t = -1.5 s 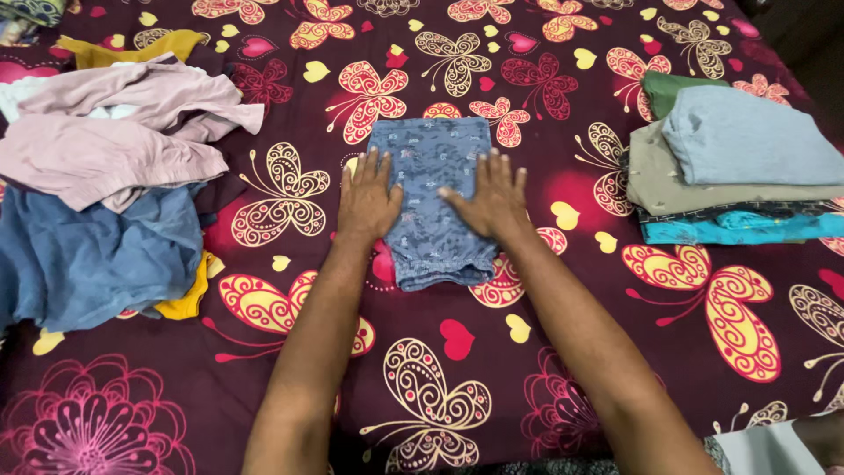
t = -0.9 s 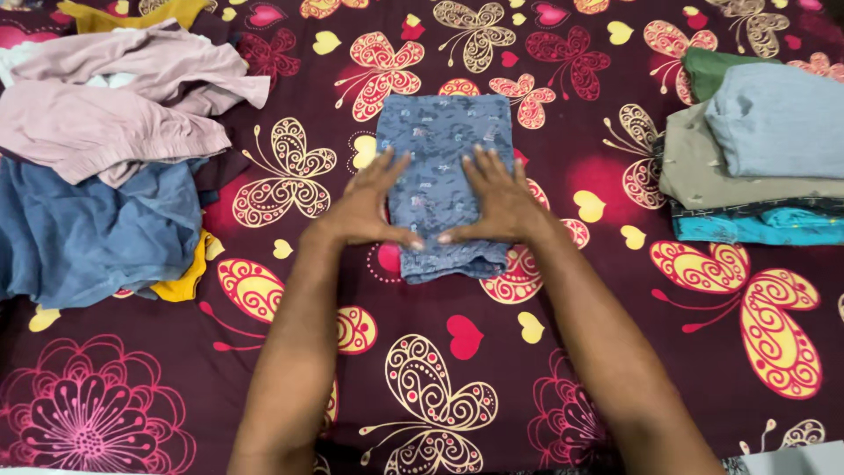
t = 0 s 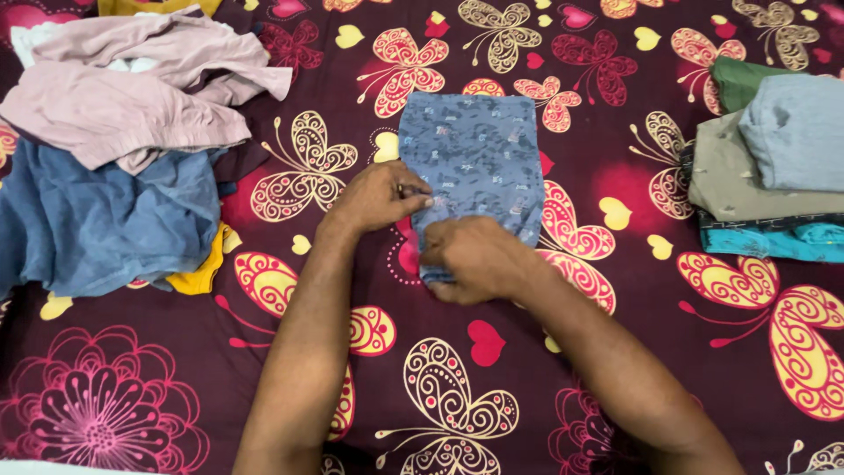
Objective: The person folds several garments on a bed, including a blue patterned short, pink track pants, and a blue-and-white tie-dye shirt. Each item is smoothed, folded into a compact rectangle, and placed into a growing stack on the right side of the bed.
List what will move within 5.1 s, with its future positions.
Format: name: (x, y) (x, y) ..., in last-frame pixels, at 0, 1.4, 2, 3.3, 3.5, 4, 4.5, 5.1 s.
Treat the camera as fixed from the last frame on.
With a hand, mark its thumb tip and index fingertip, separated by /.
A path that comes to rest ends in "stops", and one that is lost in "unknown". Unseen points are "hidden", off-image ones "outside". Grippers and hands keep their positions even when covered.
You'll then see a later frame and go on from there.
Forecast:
blue patterned shorts: (471, 178) (471, 186) (471, 186) (471, 186) (471, 186) (466, 185) (480, 201) (477, 231)
left hand: (427, 205)/(425, 191) (455, 256)/(457, 171) (474, 141)/(455, 96) (423, 100)/(399, 87) (418, 98)/(394, 93) (419, 112)/(409, 104) (412, 148)/(434, 122) (412, 177)/(415, 165)
right hand: (438, 288)/(430, 267) (482, 223)/(491, 155) (487, 128)/(514, 92) (519, 112)/(539, 92) (518, 110)/(537, 94) (513, 108)/(527, 95) (556, 144)/(547, 117) (537, 180)/(528, 171)

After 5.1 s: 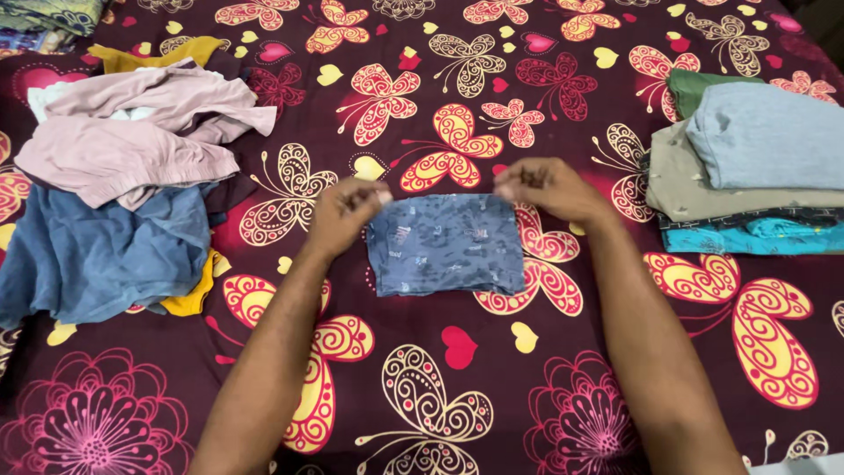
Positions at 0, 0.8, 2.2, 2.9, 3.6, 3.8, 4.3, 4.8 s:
blue patterned shorts: (444, 244) (442, 216) (441, 215) (441, 215) (441, 215) (441, 215) (441, 215) (438, 190)
left hand: (384, 200)/(387, 188) (392, 175)/(379, 161) (371, 186)/(373, 164) (386, 186)/(356, 159) (409, 196)/(361, 166) (391, 178)/(360, 145) (399, 187)/(357, 156) (386, 164)/(377, 156)
right hand: (498, 193)/(492, 186) (487, 169)/(498, 153) (452, 203)/(479, 157) (466, 181)/(508, 152) (461, 187)/(507, 155) (485, 170)/(524, 134) (463, 188)/(505, 154) (486, 158)/(497, 152)

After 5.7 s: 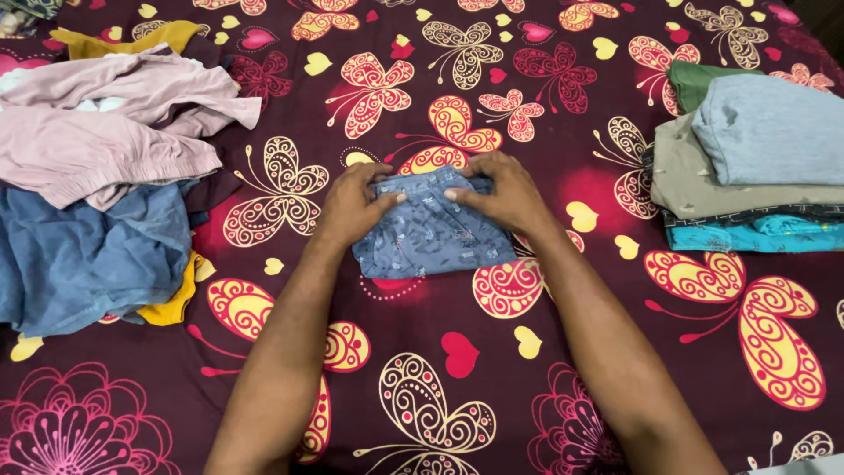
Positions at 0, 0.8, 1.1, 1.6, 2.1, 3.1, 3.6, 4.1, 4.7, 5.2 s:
left hand: (403, 199)/(390, 168) (392, 225)/(370, 180) (382, 209)/(375, 184) (385, 253)/(372, 251) (384, 245)/(384, 247) (376, 258)/(365, 259) (401, 185)/(382, 174) (395, 182)/(381, 165) (427, 221)/(409, 177) (414, 207)/(380, 166)
right hand: (453, 196)/(468, 172) (460, 181)/(471, 162) (465, 177)/(474, 162) (466, 177)/(476, 162) (465, 178)/(475, 162) (473, 175)/(483, 171) (462, 188)/(481, 164) (472, 177)/(486, 166) (432, 231)/(440, 185) (445, 208)/(510, 160)

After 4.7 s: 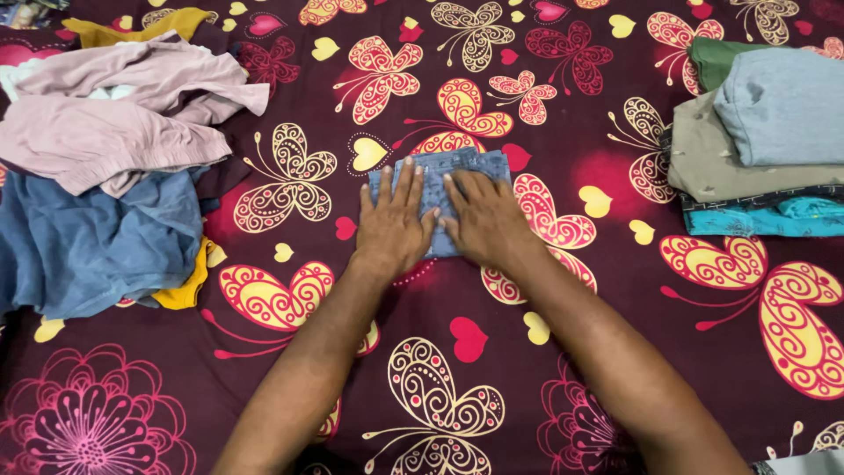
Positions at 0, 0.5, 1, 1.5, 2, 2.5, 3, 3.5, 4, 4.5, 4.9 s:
left hand: (436, 213)/(418, 169) (423, 199)/(389, 159) (436, 215)/(414, 170) (378, 177)/(345, 156) (416, 188)/(364, 153) (414, 185)/(395, 172) (393, 237)/(409, 212) (392, 174)/(375, 167) (394, 173)/(385, 170) (435, 216)/(418, 181) (423, 248)/(383, 164)
right hand: (441, 222)/(448, 176) (453, 198)/(519, 150) (429, 215)/(446, 168) (482, 167)/(541, 129) (452, 195)/(494, 143) (473, 183)/(482, 163) (522, 222)/(500, 199) (497, 170)/(522, 176) (495, 153)/(499, 152) (474, 197)/(482, 163) (497, 272)/(483, 176)

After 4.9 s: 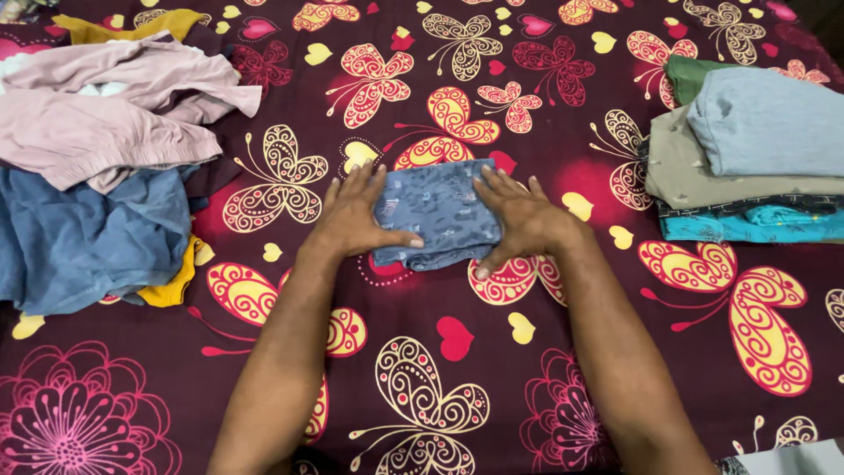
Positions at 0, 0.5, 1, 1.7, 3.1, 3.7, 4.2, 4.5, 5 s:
left hand: (417, 249)/(380, 165) (434, 230)/(417, 180) (407, 186)/(394, 150) (434, 203)/(416, 157) (433, 210)/(416, 168) (437, 214)/(416, 161) (416, 199)/(396, 152) (410, 201)/(377, 164) (437, 223)/(427, 174)
right hand: (490, 275)/(478, 180) (429, 217)/(434, 172) (472, 168)/(483, 131) (447, 180)/(449, 145) (426, 206)/(437, 165) (425, 207)/(437, 166) (456, 180)/(463, 140) (446, 188)/(473, 148) (432, 216)/(424, 171)

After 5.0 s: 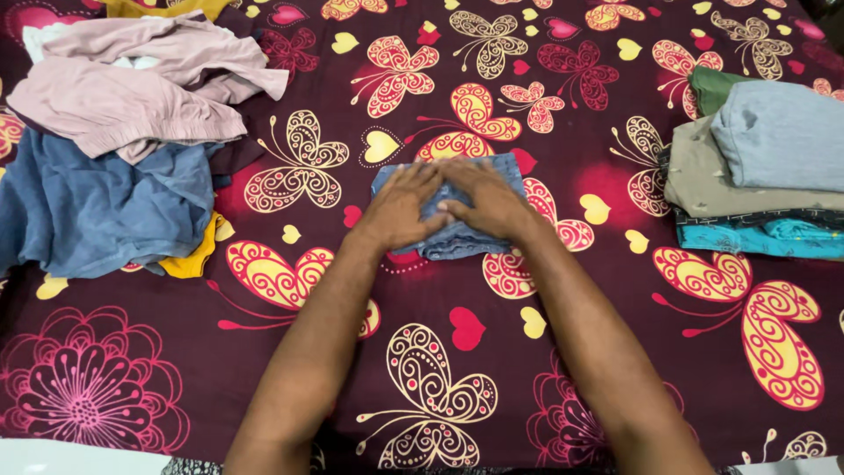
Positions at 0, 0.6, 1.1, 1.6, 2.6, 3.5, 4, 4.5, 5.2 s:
blue patterned shorts: (450, 207) (450, 207) (450, 207) (450, 207) (450, 207) (457, 180) (459, 207) stops
left hand: (450, 220)/(442, 171) (408, 274)/(402, 167) (448, 204)/(431, 162) (399, 172)/(365, 144) (456, 229)/(434, 167) (400, 157)/(386, 146) (385, 225)/(400, 214) (437, 210)/(423, 169) (415, 195)/(397, 176)
right hand: (444, 213)/(438, 168) (477, 272)/(477, 173) (449, 195)/(442, 162) (513, 162)/(552, 133) (448, 213)/(462, 162) (505, 151)/(507, 141) (547, 222)/(522, 199) (468, 223)/(482, 169) (486, 198)/(515, 172)

